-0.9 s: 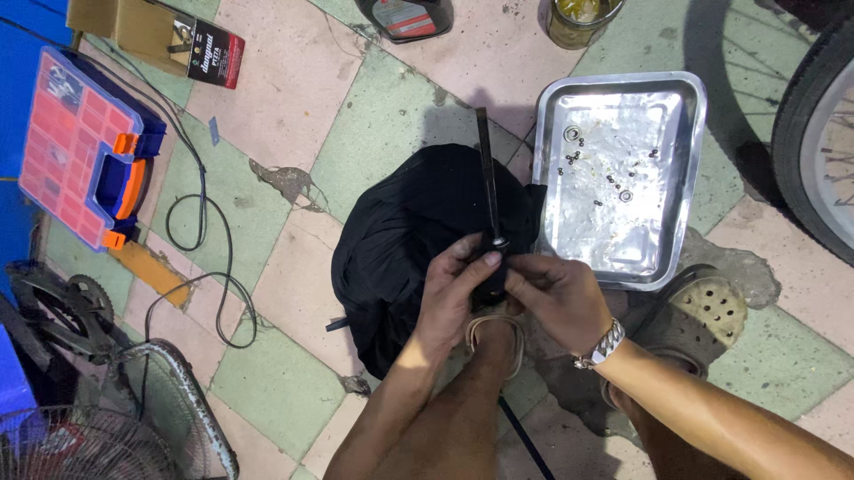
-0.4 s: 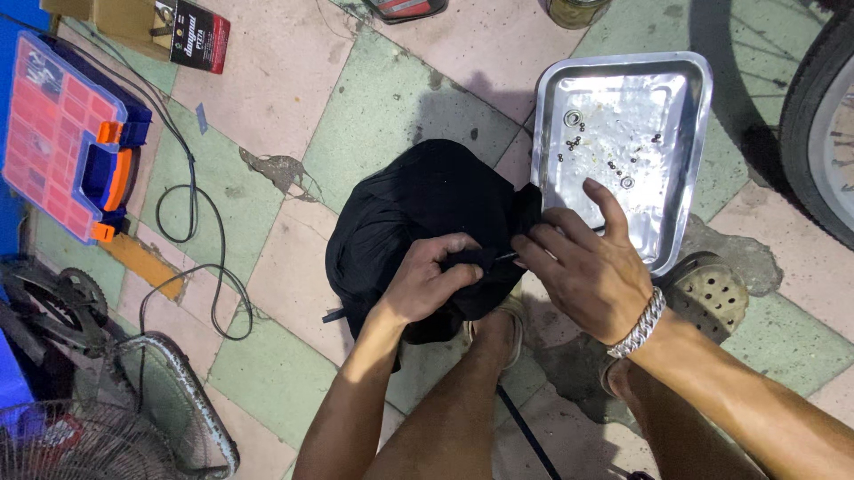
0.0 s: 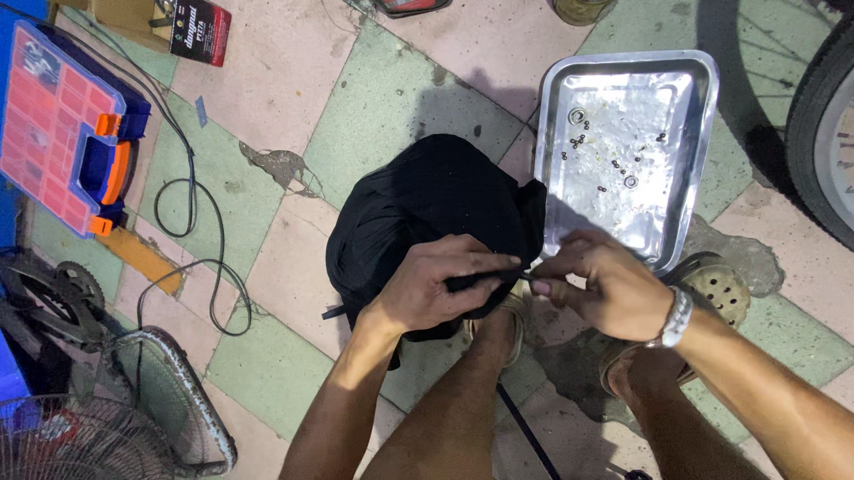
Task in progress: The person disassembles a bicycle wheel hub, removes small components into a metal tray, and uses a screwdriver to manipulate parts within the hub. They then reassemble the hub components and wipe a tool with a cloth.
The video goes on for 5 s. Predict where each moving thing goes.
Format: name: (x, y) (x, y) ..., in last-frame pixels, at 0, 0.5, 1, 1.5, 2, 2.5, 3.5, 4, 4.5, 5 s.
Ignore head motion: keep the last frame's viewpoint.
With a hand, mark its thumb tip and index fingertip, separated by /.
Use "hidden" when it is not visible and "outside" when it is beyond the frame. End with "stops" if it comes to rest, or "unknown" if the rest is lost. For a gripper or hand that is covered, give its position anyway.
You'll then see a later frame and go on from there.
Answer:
black metal hub axle with cone nut: (523, 275) (551, 283) (551, 280) (532, 279) (535, 290) (535, 274) (524, 313) (534, 259) (530, 262) (545, 288)
left hand: (495, 289)/(510, 261) (404, 227)/(405, 209) (499, 266)/(497, 237) (484, 262)/(484, 248) (426, 230)/(426, 201) (479, 255)/(474, 215) (491, 314)/(499, 293) (430, 228)/(421, 223) (493, 268)/(489, 228) (385, 200)/(365, 181)
right hand: (538, 290)/(531, 285) (552, 292)/(538, 294) (541, 281)/(542, 282) (534, 288)/(523, 292) (539, 291)/(514, 294) (528, 292)/(530, 278) (531, 321)/(517, 330) (550, 276)/(537, 259) (538, 278)/(534, 260) (541, 274)/(523, 295)

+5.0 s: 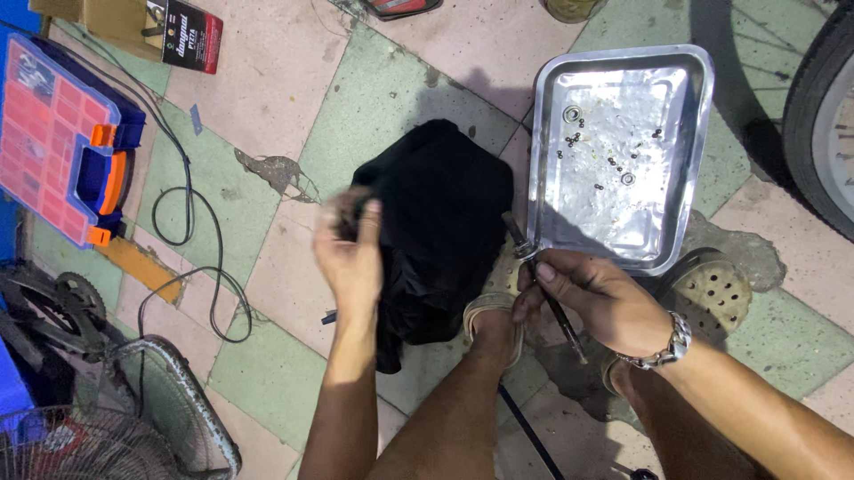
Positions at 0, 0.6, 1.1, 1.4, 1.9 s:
black metal hub axle with cone nut: (544, 288) (543, 294) (541, 305) (508, 277) (481, 257)
black cloth: (430, 229) (419, 211) stops
left hand: (381, 203)/(360, 185) (498, 257)/(496, 249) (500, 222)/(510, 220) (472, 203)/(473, 218) (431, 199)/(434, 215)
right hand: (539, 273)/(523, 295) (537, 280)/(514, 292) (539, 277)/(510, 290) (575, 232)/(524, 250) (642, 211)/(574, 215)

